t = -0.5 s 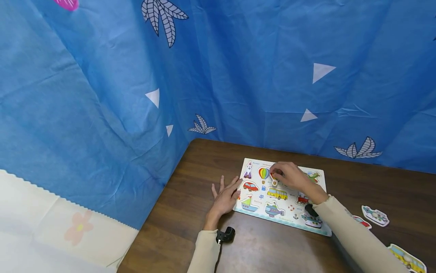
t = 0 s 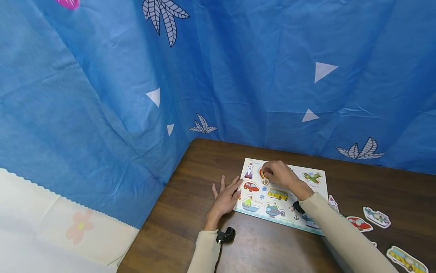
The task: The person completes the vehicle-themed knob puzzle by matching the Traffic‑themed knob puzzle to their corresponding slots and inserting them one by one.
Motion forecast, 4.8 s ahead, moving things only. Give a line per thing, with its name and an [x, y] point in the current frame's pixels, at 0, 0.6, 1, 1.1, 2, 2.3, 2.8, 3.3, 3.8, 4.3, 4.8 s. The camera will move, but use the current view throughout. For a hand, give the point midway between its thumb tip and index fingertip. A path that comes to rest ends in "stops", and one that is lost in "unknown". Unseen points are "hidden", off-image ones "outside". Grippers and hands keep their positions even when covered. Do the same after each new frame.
purple rocket puzzle piece: [333, 203] [333, 203] [333, 203] [333, 203] [333, 203] [333, 203] [333, 203] [333, 203] [333, 203] [339, 213] [340, 211]
right hand: [264, 175] [262, 174] [262, 175] [263, 176] [284, 175] [298, 181] [316, 191] [329, 206] [335, 213] [335, 214] [335, 211]

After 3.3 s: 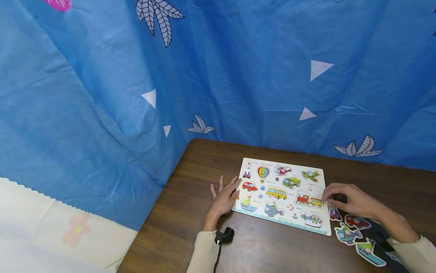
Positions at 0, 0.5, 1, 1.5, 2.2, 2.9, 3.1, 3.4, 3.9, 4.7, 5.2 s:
purple rocket puzzle piece: [334, 212] [334, 212] [336, 212] [336, 211] [324, 199] [291, 188] [283, 186] [273, 181] [257, 176] [247, 171] [246, 170]
right hand: [327, 204] [333, 212] [333, 213] [334, 209] [324, 197] [289, 188] [282, 185] [272, 180] [256, 175] [247, 169] [246, 169]

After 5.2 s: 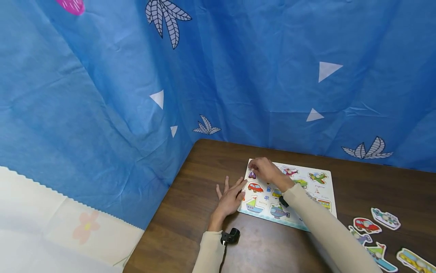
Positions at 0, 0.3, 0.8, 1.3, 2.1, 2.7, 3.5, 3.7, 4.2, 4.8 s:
cruise ship puzzle piece: [386, 219] [386, 219] [386, 219] [386, 219] [386, 219] [386, 219] [384, 219] [384, 219] [380, 216] [359, 217]
right hand: [252, 170] [254, 167] [268, 176] [300, 184] [347, 202] [378, 217] [385, 226] [385, 224] [381, 221] [359, 221]

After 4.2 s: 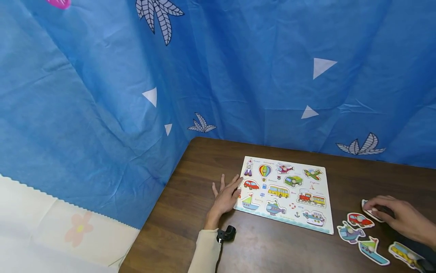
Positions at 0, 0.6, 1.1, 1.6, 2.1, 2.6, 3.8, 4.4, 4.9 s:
cruise ship puzzle piece: [373, 211] [353, 213] [329, 219] [319, 221] [313, 219] stops
right hand: [374, 215] [353, 217] [329, 224] [317, 225] [312, 225] [311, 225] [336, 219] [358, 226] [362, 227]

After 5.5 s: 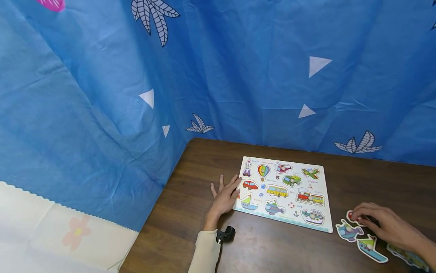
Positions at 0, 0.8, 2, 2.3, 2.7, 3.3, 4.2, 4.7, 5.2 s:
red car puzzle piece: [358, 218] [333, 208] [293, 192] [286, 189] [269, 187] [250, 185] stops
right hand: [359, 224] [334, 213] [291, 195] [284, 193] [267, 190] [249, 189] [251, 185] [273, 186] [295, 193]

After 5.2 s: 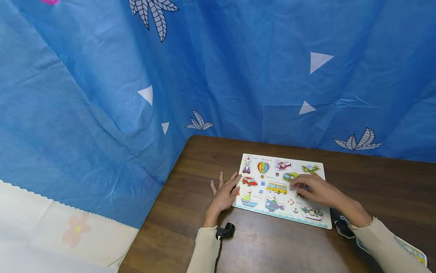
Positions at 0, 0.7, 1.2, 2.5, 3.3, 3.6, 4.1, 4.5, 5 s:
blue submarine puzzle piece: [346, 230] [346, 230] [348, 229] [341, 222] [311, 209] [302, 206] [285, 204] [274, 204] [273, 204]
right hand: [295, 191] [336, 219] [348, 234] [340, 227] [309, 212] [299, 209] [283, 207] [274, 209] [270, 209]

